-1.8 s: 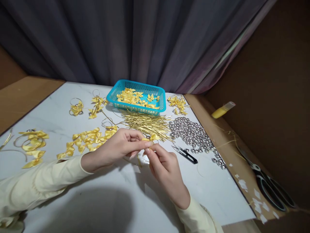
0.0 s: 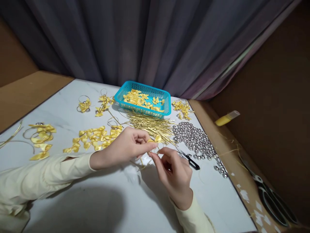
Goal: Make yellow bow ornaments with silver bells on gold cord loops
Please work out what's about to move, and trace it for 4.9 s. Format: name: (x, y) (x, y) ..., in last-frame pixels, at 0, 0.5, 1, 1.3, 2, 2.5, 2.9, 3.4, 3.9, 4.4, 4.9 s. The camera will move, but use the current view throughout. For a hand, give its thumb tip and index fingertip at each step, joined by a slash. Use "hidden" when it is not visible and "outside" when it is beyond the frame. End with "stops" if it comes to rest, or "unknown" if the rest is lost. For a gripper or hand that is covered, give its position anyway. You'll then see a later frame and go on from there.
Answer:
yellow bow ornament with bell and gold loop: (155, 140) (156, 147) (154, 157) (156, 155) (155, 157) (156, 159) (158, 159) (158, 162) (155, 165) (160, 166) (160, 165)
left hand: (158, 145)/(146, 153) (157, 150)/(145, 158) (149, 155)/(141, 165) (151, 155)/(142, 165) (149, 156)/(141, 166) (152, 159)/(141, 167) (160, 166)/(147, 167) (162, 171)/(145, 171) (158, 175)/(143, 174) (163, 183)/(147, 177) (162, 177)/(145, 177)
right hand: (154, 154)/(158, 156) (157, 156)/(161, 159) (158, 152)/(165, 167) (161, 151)/(166, 167) (157, 153)/(167, 172) (162, 153)/(168, 173) (164, 155)/(170, 176) (164, 157)/(169, 179) (157, 163)/(160, 178) (165, 172)/(161, 185) (167, 159)/(164, 177)

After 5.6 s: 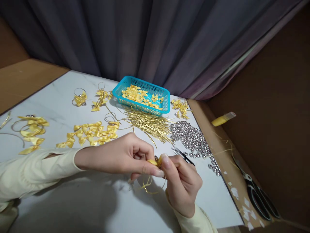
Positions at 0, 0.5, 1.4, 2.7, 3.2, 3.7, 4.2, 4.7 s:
left hand: (162, 174)/(144, 176) (160, 171)/(146, 172) (158, 170)/(147, 173) (160, 167)/(143, 170) (156, 165)/(142, 168) (151, 163)/(141, 167) (153, 163)/(141, 168) (156, 163)/(141, 169)
right hand: (162, 161)/(161, 177) (163, 161)/(164, 178) (166, 163)/(161, 178) (169, 162)/(163, 173) unknown

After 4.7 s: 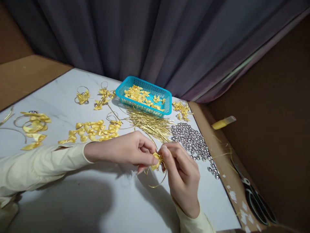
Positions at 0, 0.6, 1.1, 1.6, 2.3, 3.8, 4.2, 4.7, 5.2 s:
yellow bow ornament with bell and gold loop: (158, 160) (156, 162) (155, 161) (152, 168) (152, 167) (153, 166) (153, 166) (152, 165) (150, 168)
sewing needle with yellow thread: hidden hidden (170, 153) (213, 128) (223, 137) (161, 153) hidden hidden hidden
left hand: (159, 164)/(144, 169) (157, 164)/(143, 170) (152, 165)/(144, 168) (148, 171)/(142, 175) (151, 170)/(143, 173) (156, 169)/(143, 173) (156, 170)/(141, 173) (155, 167)/(143, 172) (157, 173)/(142, 176)
right hand: (165, 152)/(163, 164) (163, 152)/(160, 165) (196, 145)/(186, 153) (270, 101)/(251, 120) (294, 88)/(276, 114) (184, 130)/(185, 139) (158, 172)/(157, 167) (161, 171)/(163, 165) (158, 173)/(163, 181)

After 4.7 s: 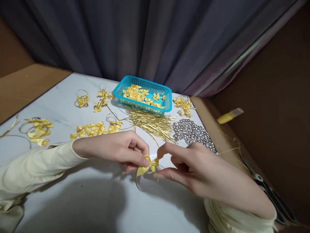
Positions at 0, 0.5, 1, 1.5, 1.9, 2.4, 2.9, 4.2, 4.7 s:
sewing needle with yellow thread: hidden hidden hidden hidden hidden hidden hidden (156, 157) (171, 142)
left hand: (152, 168)/(139, 173) (154, 173)/(138, 177) (155, 167)/(141, 177) (152, 168)/(139, 178) (154, 167)/(141, 180) (156, 166)/(145, 177) (153, 163)/(148, 175) (143, 167)/(141, 174) (144, 165)/(141, 172)
right hand: (159, 171)/(162, 164) (156, 173)/(161, 181) (159, 173)/(162, 176) (162, 175)/(168, 183) (164, 174)/(164, 180) (164, 173)/(165, 181) (164, 167)/(161, 172) (181, 171)/(169, 168) (192, 155)/(183, 151)

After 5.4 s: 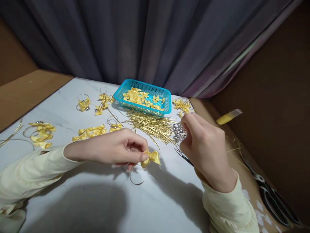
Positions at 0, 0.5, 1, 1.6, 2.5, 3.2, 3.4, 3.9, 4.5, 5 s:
yellow bow ornament with bell and gold loop: (150, 157) (151, 160) (152, 149) (143, 150) (145, 156) (146, 158) (145, 158) (146, 159) (148, 160) (147, 162)
sewing needle with yellow thread: (180, 124) (179, 126) (177, 139) (161, 142) hidden hidden hidden hidden hidden hidden
left hand: (149, 160)/(143, 168) (147, 163)/(141, 170) (151, 150)/(143, 160) (145, 146)/(139, 159) (144, 153)/(138, 161) (145, 153)/(140, 161) (144, 154)/(140, 163) (141, 157)/(138, 166) (141, 159)/(142, 166) (141, 160)/(141, 168)
right hand: (192, 139)/(185, 135) (199, 137)/(187, 138) (189, 134)/(185, 143) (163, 142)/(165, 149) (149, 158)/(147, 162) (149, 158)/(150, 164) (148, 159)/(150, 164) (147, 161)/(152, 161) (148, 164)/(151, 162) (150, 162)/(146, 171)

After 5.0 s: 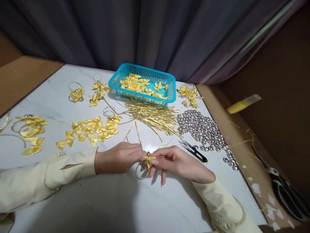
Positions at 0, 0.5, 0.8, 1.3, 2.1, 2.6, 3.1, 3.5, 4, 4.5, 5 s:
yellow bow ornament with bell and gold loop: (148, 159) (145, 155) (145, 148) (145, 151) (146, 157) (144, 159) (143, 157) (142, 159) (144, 159) (147, 163) (145, 165)
left hand: (140, 156)/(141, 164) (143, 149)/(137, 160) (142, 144)/(137, 153) (142, 148)/(140, 157) (144, 153)/(140, 162) (145, 152)/(137, 160) (144, 150)/(137, 158) (144, 151)/(139, 160) (143, 165)/(141, 165) (144, 159)/(139, 167) (143, 158)/(134, 165)
right hand: (151, 160)/(146, 169) (150, 160)/(146, 167) (154, 153)/(152, 155) (151, 156)/(148, 154) (148, 158)/(146, 162) (145, 161)/(146, 164) (146, 156)/(151, 150) (143, 162)/(153, 148) (143, 166)/(152, 152) (145, 167)/(152, 152) (144, 169)/(149, 151)

